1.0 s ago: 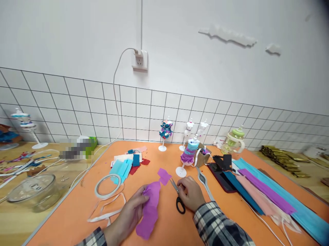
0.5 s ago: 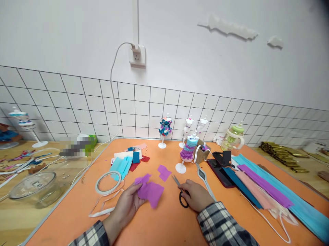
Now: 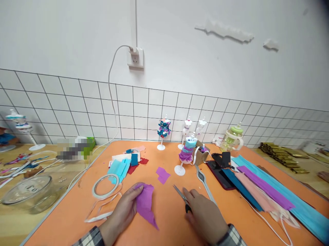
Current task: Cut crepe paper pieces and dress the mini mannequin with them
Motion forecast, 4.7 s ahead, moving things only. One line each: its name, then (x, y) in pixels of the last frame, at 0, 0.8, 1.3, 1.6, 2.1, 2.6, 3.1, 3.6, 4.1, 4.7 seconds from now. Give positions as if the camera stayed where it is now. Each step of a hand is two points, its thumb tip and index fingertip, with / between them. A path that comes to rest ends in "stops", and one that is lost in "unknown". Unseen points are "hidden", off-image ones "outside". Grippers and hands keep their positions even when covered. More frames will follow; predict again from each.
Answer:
purple crepe paper sheet: (146, 204) (158, 220) (154, 218) (153, 214) (134, 176) (129, 174) (131, 173) (132, 174) (133, 174) (135, 175)
black-handled scissors: (184, 199) (197, 199) (197, 199) (194, 198) (187, 196) (188, 197) (182, 202) (165, 203) (162, 212) (162, 209)
left hand: (146, 186)/(146, 185) (165, 215)/(167, 210) (161, 223)/(161, 227) (159, 218)/(161, 213) (143, 184)/(136, 183) stops
right hand: (188, 211)/(182, 195) (163, 192)/(166, 191) (162, 194)/(164, 194) (166, 186)/(166, 187) (190, 195)/(185, 191) (194, 203)/(191, 202) (189, 209)/(184, 205) (159, 223)/(157, 209) (155, 236)/(156, 220) (157, 230)/(158, 219)

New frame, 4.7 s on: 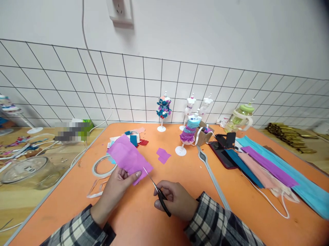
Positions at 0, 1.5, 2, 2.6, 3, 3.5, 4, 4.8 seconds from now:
left hand: (143, 171)/(133, 173) (143, 170)/(132, 168) (143, 171)/(131, 171) (144, 172)/(135, 162) (144, 171)/(135, 160) stops

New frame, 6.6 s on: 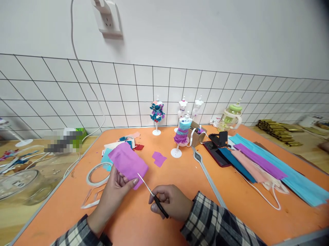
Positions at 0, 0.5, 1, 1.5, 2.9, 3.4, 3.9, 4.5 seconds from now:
purple crepe paper sheet: (128, 163) (129, 163) (129, 165) (131, 164) (133, 165) (135, 168) stops
left hand: (139, 177)/(129, 166) (141, 180)/(129, 161) (137, 173)/(128, 157) (140, 177)/(128, 158) (141, 178)/(129, 156) (141, 179)/(131, 158) (142, 179)/(131, 160) (144, 181)/(133, 161)

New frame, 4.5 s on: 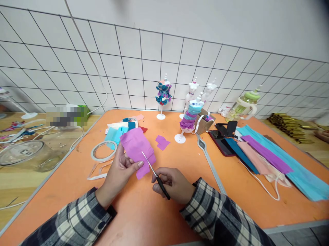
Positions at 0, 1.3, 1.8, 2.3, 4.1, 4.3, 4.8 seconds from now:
purple crepe paper sheet: (138, 150) (143, 153) (143, 155) (145, 159) (143, 157) (143, 156) (145, 159)
left hand: (147, 161)/(136, 141) (150, 168)/(135, 137) (149, 169)/(135, 137) (142, 155)/(143, 156) (139, 155)/(136, 141) (143, 156)/(136, 141) (141, 156)/(136, 141)

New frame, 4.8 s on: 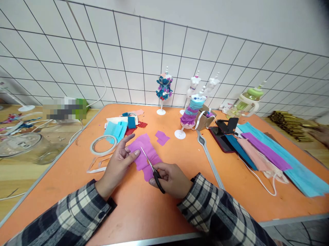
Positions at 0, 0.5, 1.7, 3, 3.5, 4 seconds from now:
purple crepe paper sheet: (144, 154) (145, 154) (145, 155) (148, 160) stops
left hand: (141, 150)/(136, 135) (145, 154)/(145, 155) (146, 157)/(148, 157) (145, 155)/(146, 161) (147, 157)/(147, 164) (148, 158)/(145, 167)

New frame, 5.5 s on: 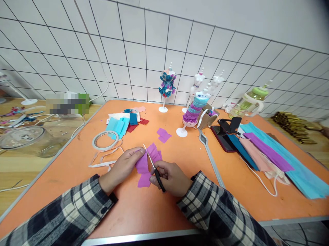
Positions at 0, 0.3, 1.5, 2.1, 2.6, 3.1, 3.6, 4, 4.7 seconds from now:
purple crepe paper sheet: (145, 163) (145, 164) (133, 141) (149, 159) (152, 168) (160, 160) (136, 146) (141, 152) (144, 154)
black-handled scissors: (155, 169) (155, 170) (170, 150) (172, 151) (170, 155) (174, 155) (164, 163) (161, 169) (161, 168)
left hand: (146, 150)/(144, 162) (147, 151)/(143, 162) (140, 142)/(138, 141) (149, 163)/(144, 158) (154, 183)/(145, 177) (159, 168)/(160, 161) (142, 151)/(143, 141) (147, 156)/(151, 146) (147, 160)/(152, 147)
right hand: (146, 182)/(155, 179) (147, 182)/(155, 179) (161, 158)/(166, 151) (161, 157)/(166, 153) (156, 167)/(164, 156) (158, 162)/(169, 153) (158, 173)/(162, 173) (156, 182)/(161, 181) (155, 182)/(162, 179)

